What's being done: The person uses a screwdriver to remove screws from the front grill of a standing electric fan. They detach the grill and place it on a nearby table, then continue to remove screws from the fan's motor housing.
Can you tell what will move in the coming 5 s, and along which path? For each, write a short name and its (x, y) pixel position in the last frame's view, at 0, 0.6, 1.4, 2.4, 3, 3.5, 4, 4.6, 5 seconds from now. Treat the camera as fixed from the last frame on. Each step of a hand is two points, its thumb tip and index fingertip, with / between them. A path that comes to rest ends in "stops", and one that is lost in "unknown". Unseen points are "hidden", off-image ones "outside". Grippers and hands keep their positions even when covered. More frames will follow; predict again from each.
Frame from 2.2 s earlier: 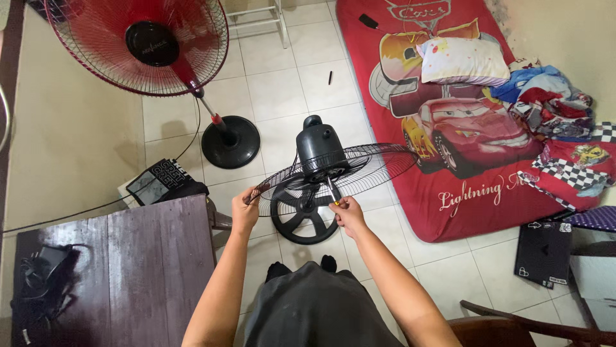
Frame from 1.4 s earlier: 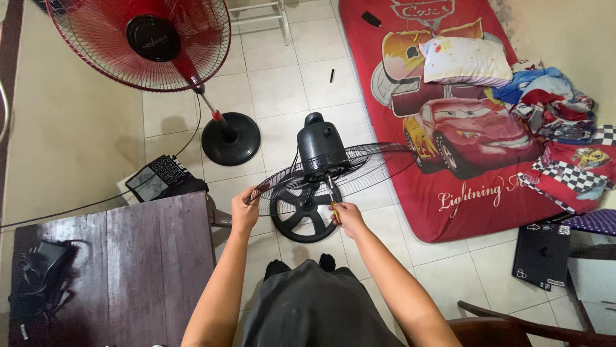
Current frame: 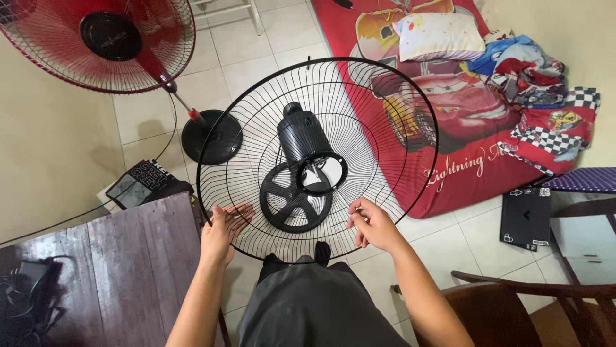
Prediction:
yellow-handled screwdriver: (360, 214) hidden hidden hidden hidden hidden outside outside outside
black wire fan grill: (321, 166) (324, 165) (310, 164) (267, 225) (221, 304) outside outside outside outside
left hand: (214, 205)/(242, 207) (215, 210)/(244, 211) (206, 226)/(239, 224) outside outside outside outside outside outside
right hand: (354, 216)/(351, 213) (350, 215)/(339, 185) (345, 214)/(340, 190) (289, 269)/(286, 258) outside outside outside outside outside

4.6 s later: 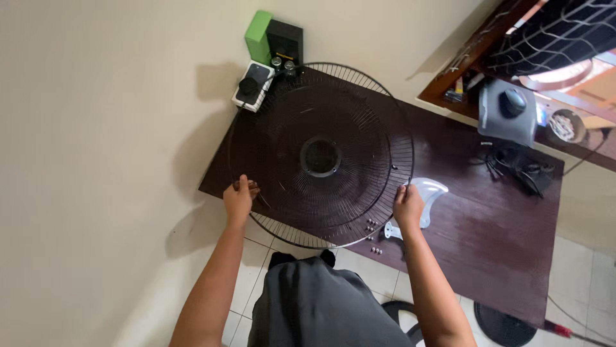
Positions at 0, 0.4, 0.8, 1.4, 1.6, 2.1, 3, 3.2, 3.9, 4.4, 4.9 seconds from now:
yellow-handled screwdriver: (406, 191) (385, 175) (383, 177) (392, 184) (404, 199) (407, 282) (415, 293) (413, 293) (414, 296) (450, 338) outside
black wire fan grill: (321, 156) (313, 148) (316, 153) (322, 154) (314, 179) (314, 179) (314, 179) (314, 179) (314, 179) (314, 179) hidden
left hand: (244, 175)/(254, 184) (237, 150)/(233, 158) (246, 150)/(246, 162) (255, 152)/(245, 159) (265, 157)/(254, 152) (354, 236)/(355, 223) (379, 300)/(377, 290) (381, 303)/(380, 293) (382, 308)/(381, 296) (400, 321)/(395, 315) outside
right hand: (402, 186)/(403, 194) (381, 173)/(386, 180) (381, 175)/(386, 183) (387, 180)/(393, 189) (402, 194)/(403, 199) (408, 263)/(407, 265) (406, 297)/(408, 293) (406, 295)/(409, 293) (407, 300)/(413, 298) (448, 340)/(443, 334) outside

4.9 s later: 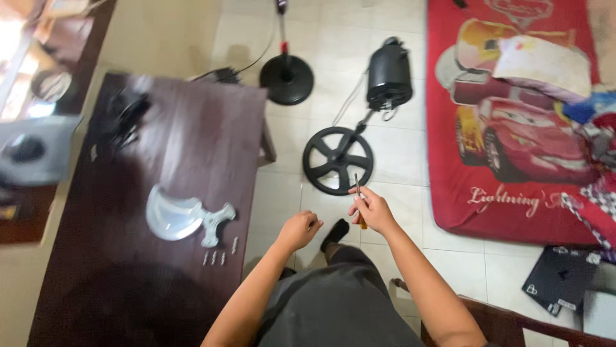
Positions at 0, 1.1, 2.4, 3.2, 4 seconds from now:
yellow-handled screwdriver: (360, 202) (386, 134) (380, 123) (380, 122) (377, 132)
left hand: (321, 223)/(315, 227) (368, 113)/(365, 78) (367, 105)/(385, 64) stops
right hand: (355, 198)/(349, 193) (384, 141)/(384, 134) (376, 126)/(380, 114) (376, 126)/(379, 115) (379, 127)/(376, 122)

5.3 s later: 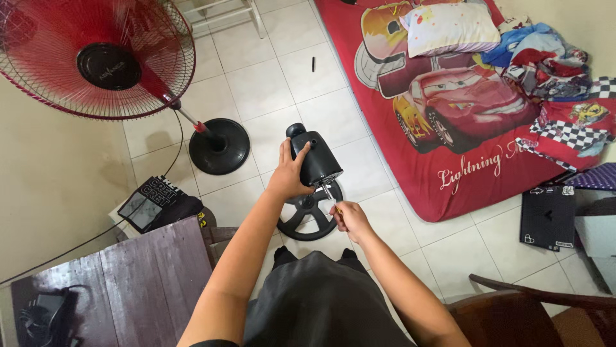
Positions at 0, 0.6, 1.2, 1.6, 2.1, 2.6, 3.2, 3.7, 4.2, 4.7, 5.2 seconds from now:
left hand: (311, 193)/(309, 142) (310, 194)/(307, 144) (308, 192)/(306, 141) (310, 192)/(302, 149) (284, 181)/(282, 181) (314, 188)/(321, 186) (312, 181)/(318, 178) stops

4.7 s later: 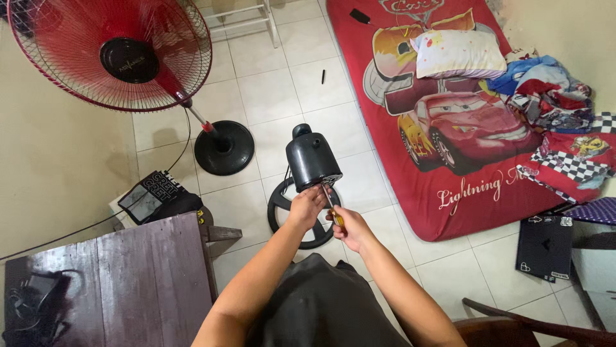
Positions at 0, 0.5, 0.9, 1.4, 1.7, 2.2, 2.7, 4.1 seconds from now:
yellow-handled screwdriver: (334, 210) (333, 213) (331, 213) (332, 214) (330, 212) (331, 215) (329, 216) (328, 227)
left hand: (316, 188)/(322, 186) (315, 188)/(322, 187) (315, 188)/(321, 187) (313, 187)/(320, 185) (312, 187)/(319, 185) (316, 186)/(319, 188) (313, 187)/(319, 186) (301, 236)/(303, 233)
right hand: (338, 208)/(333, 215) (333, 213)/(333, 217) (337, 212)/(329, 216) (330, 214)/(335, 218) (336, 210)/(330, 216) (327, 216)/(333, 219) (330, 212)/(327, 216) (319, 228)/(319, 236)

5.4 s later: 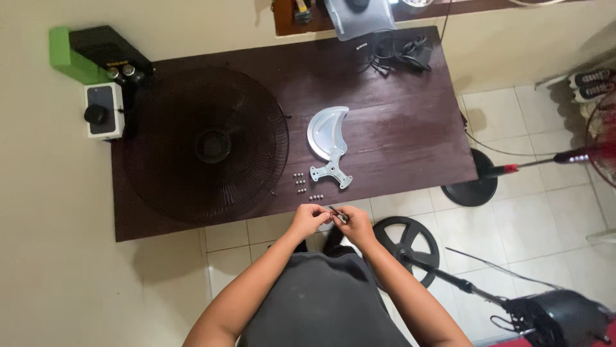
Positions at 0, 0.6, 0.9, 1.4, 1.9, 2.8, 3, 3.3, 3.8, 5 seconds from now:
yellow-handled screwdriver: (340, 215) (349, 166) (349, 160) (349, 157) (372, 154) (360, 158) (326, 161) (301, 160) (318, 166) (490, 320)
three-armed metal blade hub: (331, 171) (323, 153) (323, 152) (323, 151) (347, 149) (349, 145) (364, 138) stops
left hand: (328, 214)/(330, 216) (314, 168)/(304, 166) (315, 163)/(304, 164) (314, 162)/(304, 163) (335, 165)/(331, 160) (309, 167)/(306, 159) (291, 167)/(292, 159) (287, 174)/(286, 166) (298, 181)/(298, 172) (482, 291)/(481, 286)
right hand: (332, 217)/(334, 211) (339, 173)/(342, 172) (338, 166)/(339, 166) (339, 163)/(342, 162) (363, 159)/(366, 158) (353, 159)/(356, 156) (323, 163)/(326, 158) (303, 166)/(305, 162) (314, 169)/(319, 163) (479, 317)/(495, 320)

